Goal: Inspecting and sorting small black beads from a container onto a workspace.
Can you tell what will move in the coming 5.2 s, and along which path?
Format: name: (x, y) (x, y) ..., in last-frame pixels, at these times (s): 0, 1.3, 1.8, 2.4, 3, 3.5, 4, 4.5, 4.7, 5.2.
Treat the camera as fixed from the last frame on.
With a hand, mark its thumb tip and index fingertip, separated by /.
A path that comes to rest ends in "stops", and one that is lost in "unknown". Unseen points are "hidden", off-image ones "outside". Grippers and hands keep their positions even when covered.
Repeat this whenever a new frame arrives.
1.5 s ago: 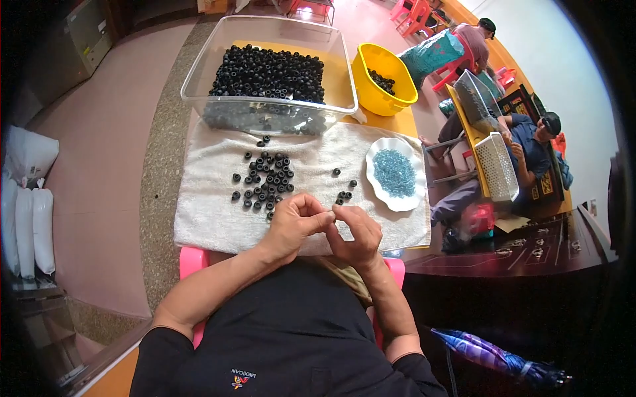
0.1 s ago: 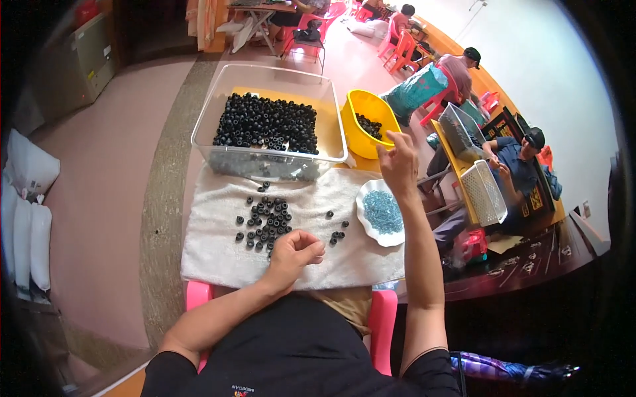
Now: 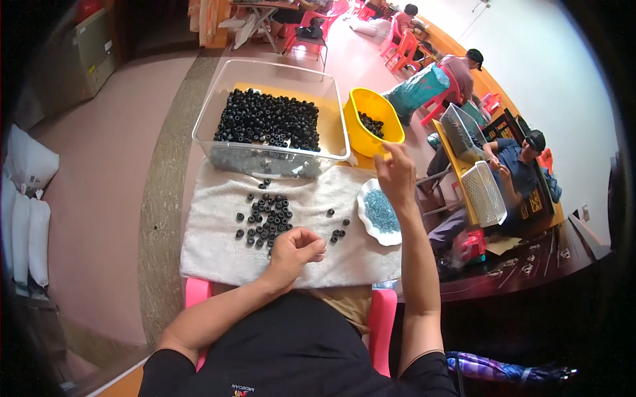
right hand: (379, 156)/(385, 144) (328, 245)/(327, 230) (325, 245)/(328, 234) (324, 249)/(328, 236) (327, 251)/(333, 235) (368, 234)/(367, 227) (385, 233)/(381, 227) (384, 232)/(381, 227) (383, 231)/(380, 226) (380, 236)/(380, 229)

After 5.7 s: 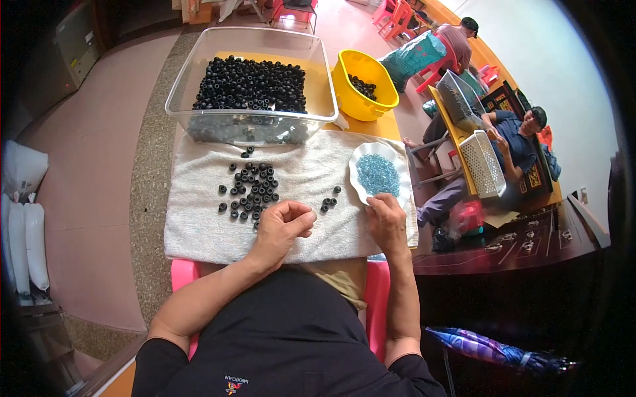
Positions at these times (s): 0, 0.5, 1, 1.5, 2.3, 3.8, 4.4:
tiny translucent blue piece: hidden (375, 198) (374, 199) (328, 228) (325, 222) hidden hidden
left hand: (312, 215)/(311, 214) (312, 215)/(311, 214) (314, 217)/(313, 215) (323, 230)/(324, 228) (319, 223)/(320, 221) (336, 244)/(336, 240) (337, 242)/(338, 237)
right hand: (372, 207)/(372, 201) (378, 203)/(379, 197) (374, 204)/(376, 199) (330, 230)/(331, 226) (330, 220)/(328, 211) (274, 200)/(265, 185) (266, 184)/(259, 174)

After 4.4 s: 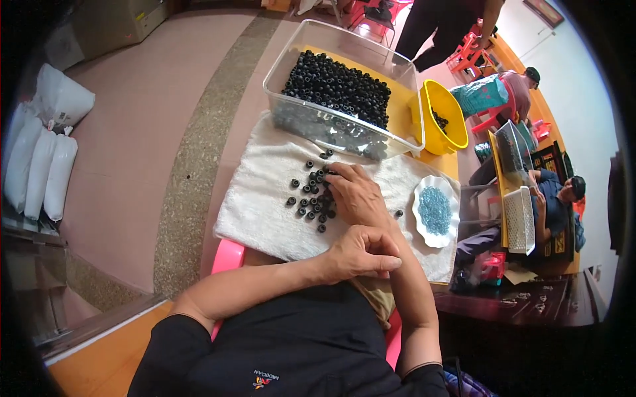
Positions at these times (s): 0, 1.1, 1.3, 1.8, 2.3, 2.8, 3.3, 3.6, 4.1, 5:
left hand: (397, 262)/(397, 258) (397, 262)/(398, 258) (399, 263)/(398, 259) (399, 262)/(399, 257) (399, 259)/(398, 256) (391, 253)/(392, 249) (387, 248)/(388, 241) (387, 247)/(388, 241) (387, 244)/(389, 240) (384, 243)/(385, 238)
right hand: (335, 189)/(330, 177) (324, 207)/(323, 195) (334, 203)/(332, 190) (328, 185)/(320, 175) (383, 148)/(375, 137) (365, 139)/(358, 138) (343, 119)/(340, 109) (334, 106)/(341, 84) (326, 106)/(334, 82) (318, 90)/(319, 70)

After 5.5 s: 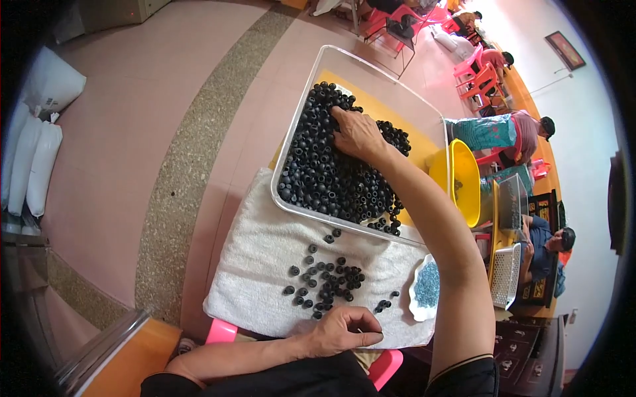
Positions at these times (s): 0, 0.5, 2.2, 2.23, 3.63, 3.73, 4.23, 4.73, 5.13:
handful of black beads: hidden (346, 130) (392, 270) (392, 270) (404, 266) (405, 266) (406, 269) (416, 270) hidden
left hand: (377, 340)/(379, 332) (377, 336)/(379, 330) (372, 320)/(371, 316) stops
right hand: (338, 134)/(341, 120) (349, 132)/(338, 121) (385, 274)/(385, 265) (385, 274)/(384, 265) (393, 268)/(393, 258) (392, 268)/(393, 258) (391, 271)/(391, 260) (398, 275)/(396, 262) (431, 246)/(437, 237)

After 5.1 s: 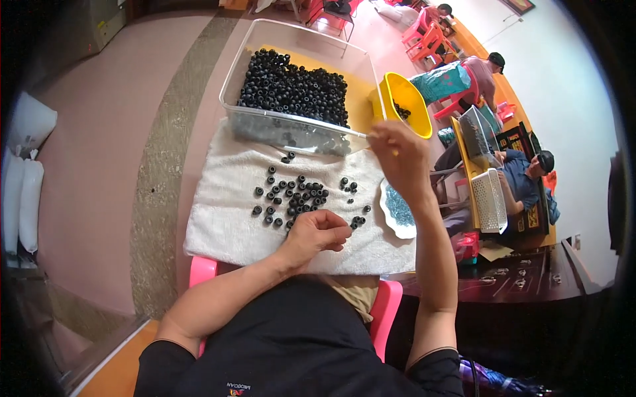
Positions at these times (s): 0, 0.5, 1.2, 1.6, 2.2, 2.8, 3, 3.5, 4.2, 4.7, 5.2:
small black bead: (350, 200) (346, 202) (346, 214) (348, 222) (350, 230) (352, 235) (351, 236) (353, 240) (353, 243) (351, 241) (351, 234)
left hand: (348, 232)/(347, 228) (348, 234)/(347, 231) (347, 231)/(351, 226) (349, 235)/(351, 229) (348, 243)/(351, 238) (348, 239)/(348, 235) (348, 239)/(348, 236) (349, 242)/(351, 238) (350, 247)/(352, 245) (348, 249)/(348, 243) (347, 242)/(348, 237)
right hand: (375, 137)/(377, 128) (354, 206)/(352, 201) (350, 218)/(346, 212) (352, 225)/(351, 219) (352, 231)/(352, 228) (356, 237)/(359, 233) (353, 239)/(355, 234) (358, 239)/(358, 236) (356, 246)/(359, 242) (354, 243)/(357, 240) (353, 240)/(357, 235)

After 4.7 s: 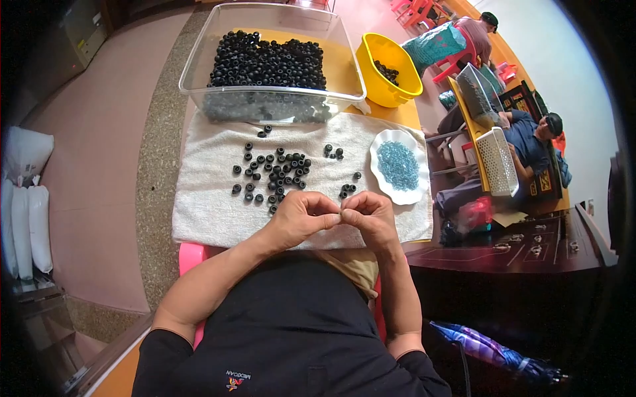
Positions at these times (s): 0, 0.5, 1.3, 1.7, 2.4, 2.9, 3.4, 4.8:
small black bead: (341, 210) (340, 204) (338, 203) (333, 199) (330, 198) (332, 200) hidden hidden
left hand: (336, 220)/(338, 214) (335, 212)/(336, 207) (334, 208)/(334, 204) (328, 203)/(329, 200) (326, 203)/(325, 201) (326, 204)/(326, 203) (326, 204)/(326, 202) (332, 211)/(332, 208)
right hand: (343, 213)/(347, 210) (343, 210)/(346, 204) (335, 217)/(345, 200) (329, 208)/(338, 200) (327, 210)/(335, 203) (329, 208)/(337, 203) (328, 208)/(335, 200) (333, 219)/(340, 205)

